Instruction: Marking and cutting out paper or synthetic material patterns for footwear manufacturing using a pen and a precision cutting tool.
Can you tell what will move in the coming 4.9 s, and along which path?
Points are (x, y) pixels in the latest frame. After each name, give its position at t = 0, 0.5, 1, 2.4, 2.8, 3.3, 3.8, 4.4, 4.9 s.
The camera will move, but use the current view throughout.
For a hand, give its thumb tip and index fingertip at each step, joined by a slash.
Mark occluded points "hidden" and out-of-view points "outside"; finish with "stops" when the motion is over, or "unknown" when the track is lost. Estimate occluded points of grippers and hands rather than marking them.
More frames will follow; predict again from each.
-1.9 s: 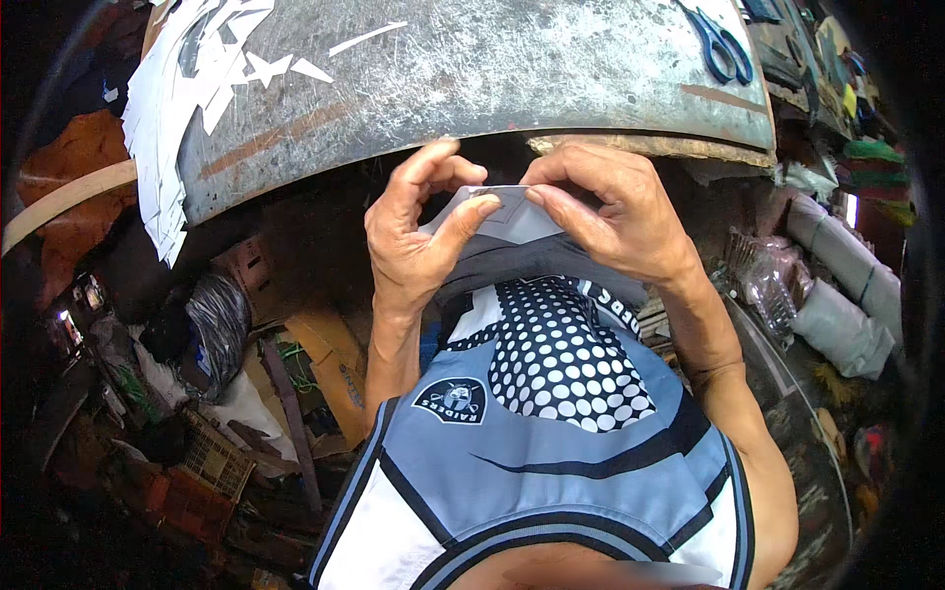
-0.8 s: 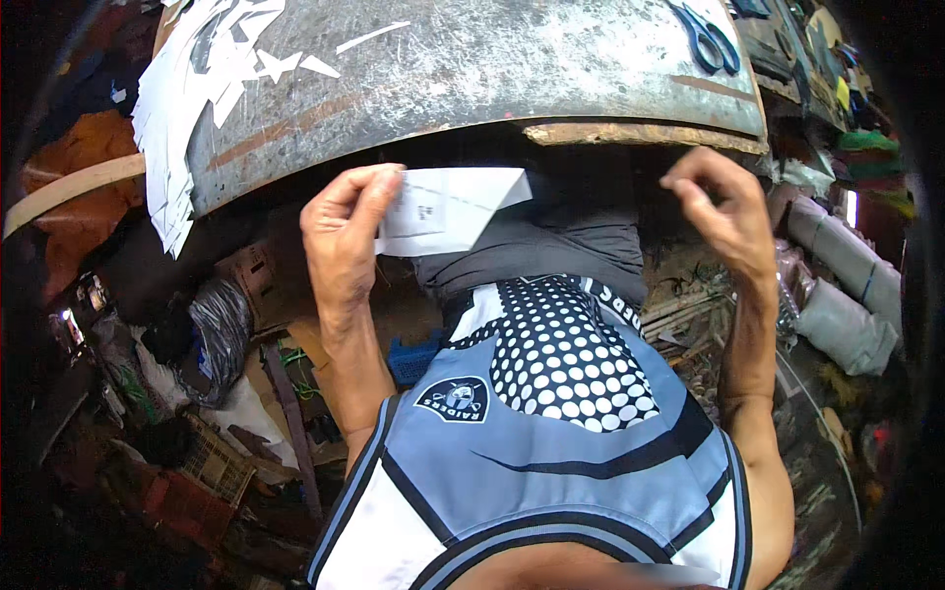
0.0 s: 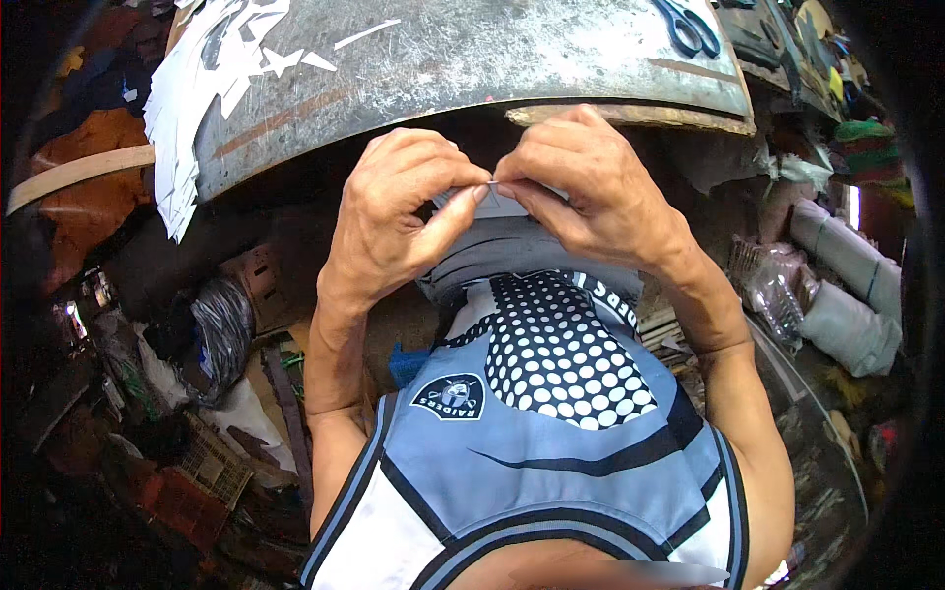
folded white paper pattern: (499, 204) (537, 197) (535, 177) (480, 193) (415, 175) (501, 140) (450, 117) outside (463, 1)
left hand: (466, 191)/(471, 174) (483, 172)/(485, 159) (479, 200)/(479, 197) (407, 166)/(388, 137) (388, 144)/(395, 147) (374, 123)/(389, 127) (410, 82)/(418, 93) outside (435, 17)/outside
right hand: (514, 193)/(516, 181) (571, 174)/(569, 169) (560, 145)/(557, 141) (501, 167)/(504, 168) (576, 185)/(572, 187) (520, 107)/(521, 112) (552, 58)/(555, 70) (465, 69)/(465, 23) (456, 92)/(466, 35)

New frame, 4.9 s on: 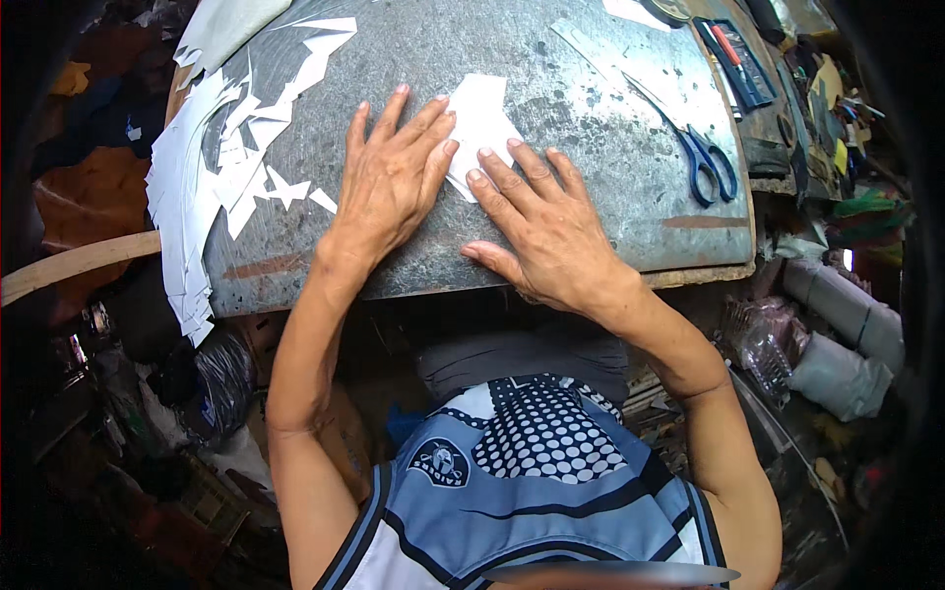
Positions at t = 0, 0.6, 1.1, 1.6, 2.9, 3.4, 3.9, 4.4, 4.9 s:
folded white paper pattern: (478, 130) (469, 132) (473, 140) (473, 140) (471, 118) (463, 122) (466, 136) (488, 177) (483, 186)
left hand: (448, 149)/(447, 116) (422, 141)/(423, 99) (420, 154)/(434, 121) (419, 150)/(435, 114) (435, 119)/(415, 85) (408, 132)/(366, 85) (408, 128)/(389, 83) (468, 170)/(461, 146) (462, 186)/(461, 164)
right hand: (469, 248)/(480, 175) (473, 240)/(479, 174) (487, 250)/(491, 191) (494, 245)/(502, 196) (481, 214)/(491, 157) (543, 143)/(513, 138) (536, 161)/(509, 151) (528, 164)/(509, 147) (528, 168)/(514, 157)

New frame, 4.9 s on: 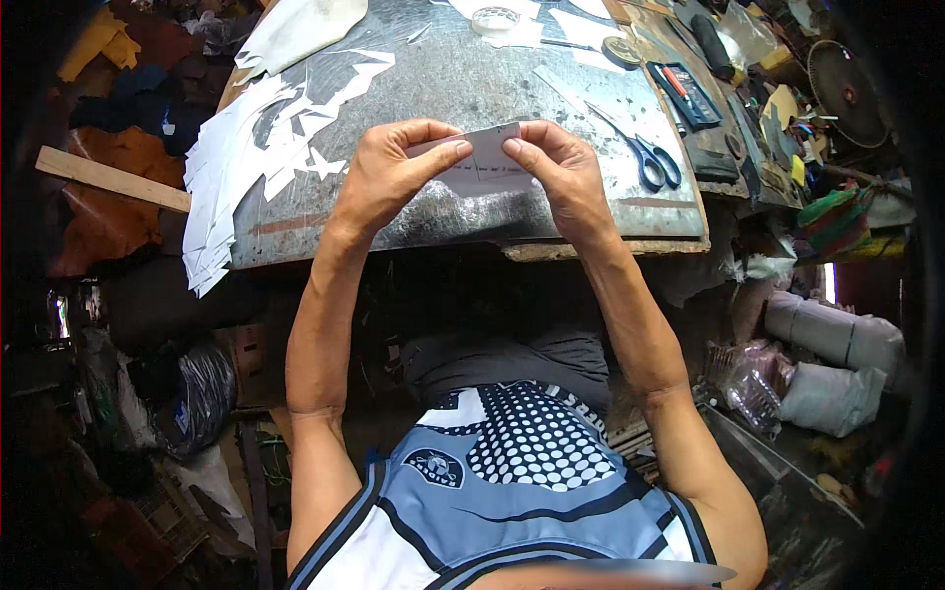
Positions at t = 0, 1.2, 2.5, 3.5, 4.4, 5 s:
folded white paper pattern: (480, 162) (478, 144) (482, 159) (476, 179) (465, 209) (465, 206)
left hand: (467, 150)/(466, 144) (451, 160)/(459, 135) (465, 162)/(460, 150) (457, 171)/(453, 157) (454, 174)/(454, 181) (451, 183)/(449, 180)
right hand: (512, 144)/(503, 141) (523, 163)/(506, 148) (503, 161)/(492, 147) (501, 170)/(494, 160) (477, 170)/(470, 169) (480, 168)/(475, 163)

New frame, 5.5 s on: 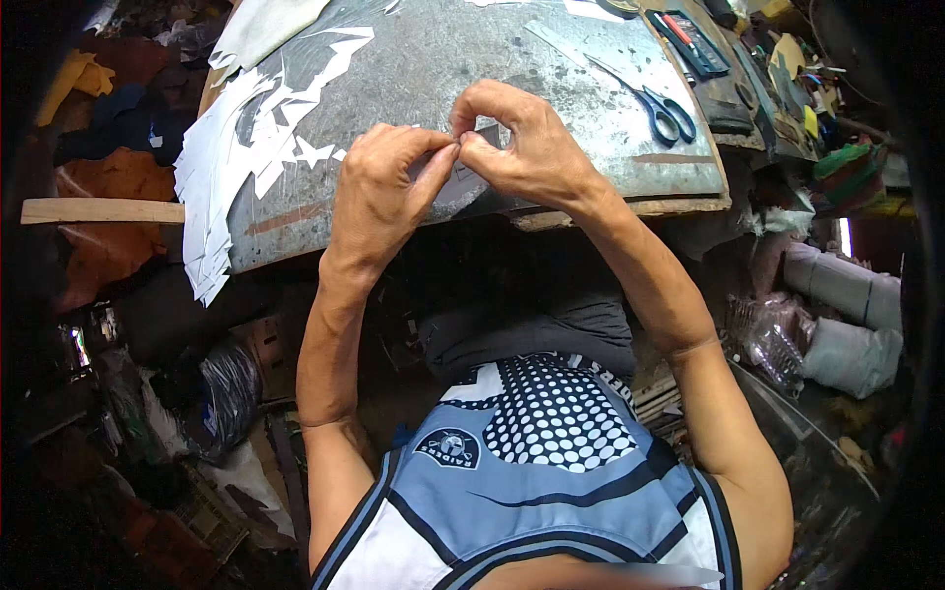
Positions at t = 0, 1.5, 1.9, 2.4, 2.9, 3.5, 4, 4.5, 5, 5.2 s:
folded white paper pattern: (464, 177) (407, 115) (422, 102) (436, 69) (457, 65) (448, 67) (437, 78) (440, 81) (459, 79) (468, 80)
left hand: (451, 154)/(447, 145) (390, 79)/(399, 86) (393, 77)/(401, 74) (399, 86)/(401, 70) (424, 107)/(437, 92) (376, 114)/(362, 81) (432, 107)/(448, 116) (434, 106)/(445, 117) (434, 91)/(440, 103) (437, 87)/(448, 91)
right hand: (469, 141)/(468, 130) (516, 132)/(510, 134) (481, 91)/(472, 94) (502, 76)/(487, 88) (512, 64)/(485, 84) (503, 79)/(491, 91) (511, 69)/(490, 88) (516, 60)/(498, 72) (517, 98)/(511, 96) (511, 115)/(508, 102)

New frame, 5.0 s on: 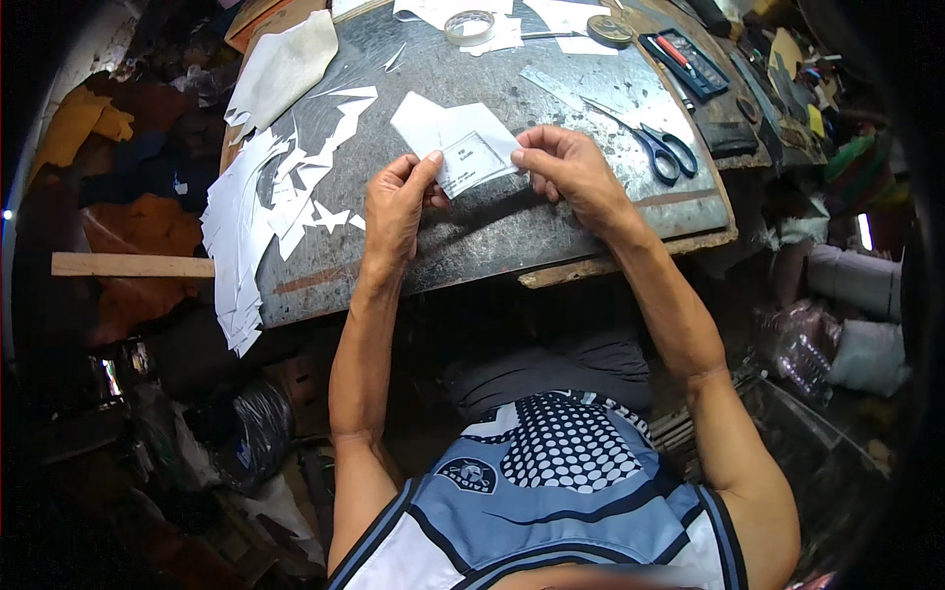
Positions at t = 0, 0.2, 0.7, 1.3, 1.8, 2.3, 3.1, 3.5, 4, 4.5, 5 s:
folded white paper pattern: (458, 143) (466, 143) (484, 164) (494, 175) (485, 174) stops
silver precision craft knife: (551, 34) (551, 34) (551, 34) (551, 34) (551, 34) (551, 34) (553, 36) (552, 76) (544, 176) (516, 176) (501, 177)
left hand: (436, 155)/(445, 165) (439, 151)/(451, 152) (454, 171)/(441, 146) (466, 162)/(468, 142) (439, 169)/(450, 155) (452, 176)/(460, 162) (448, 188)/(460, 174) (454, 178)/(467, 166) (457, 175)/(466, 157) (452, 177)/(465, 160) (443, 189)/(463, 169)
right hand: (515, 156)/(511, 151) (511, 174)/(509, 157) (557, 175)/(559, 146) (613, 120)/(615, 107) (644, 121)/(644, 104) (542, 188)/(516, 171) (576, 42)/(564, 31) (573, 18)/(570, 14) (517, 181)/(508, 170) (494, 191)/(487, 181) (483, 186)/(476, 179)

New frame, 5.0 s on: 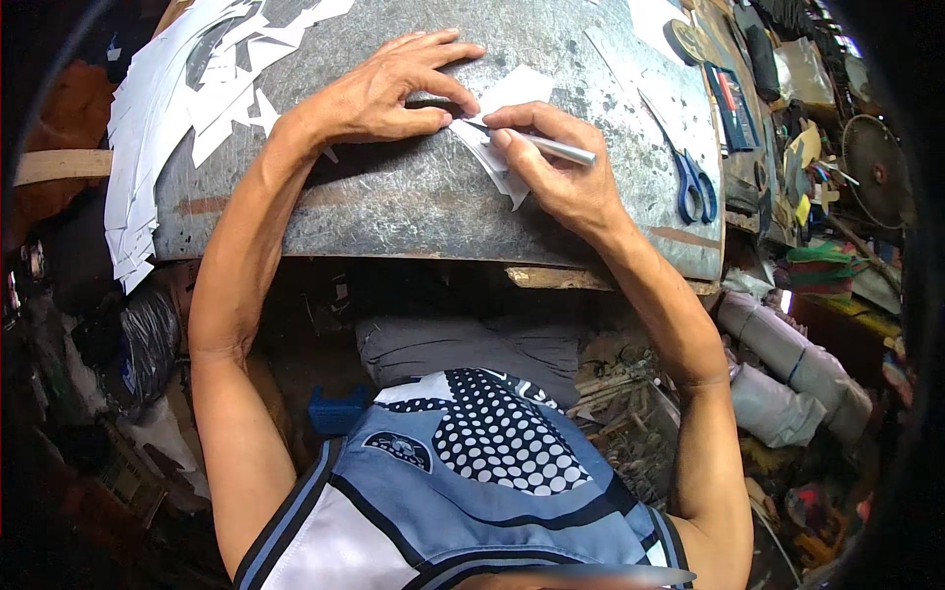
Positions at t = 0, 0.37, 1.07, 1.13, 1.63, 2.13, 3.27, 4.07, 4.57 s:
silver precision craft knife: (534, 142) (524, 144) (518, 146) (517, 147) (518, 148) (522, 149) (521, 152) (530, 161) (536, 171)
right hand: (501, 140)/(493, 126) (491, 145)/(485, 130) (486, 150)/(482, 131) (486, 150)/(482, 131) (488, 150)/(486, 137) (490, 152)/(489, 139) (490, 151)/(490, 141) (498, 159)/(499, 151) (503, 166)/(503, 158)

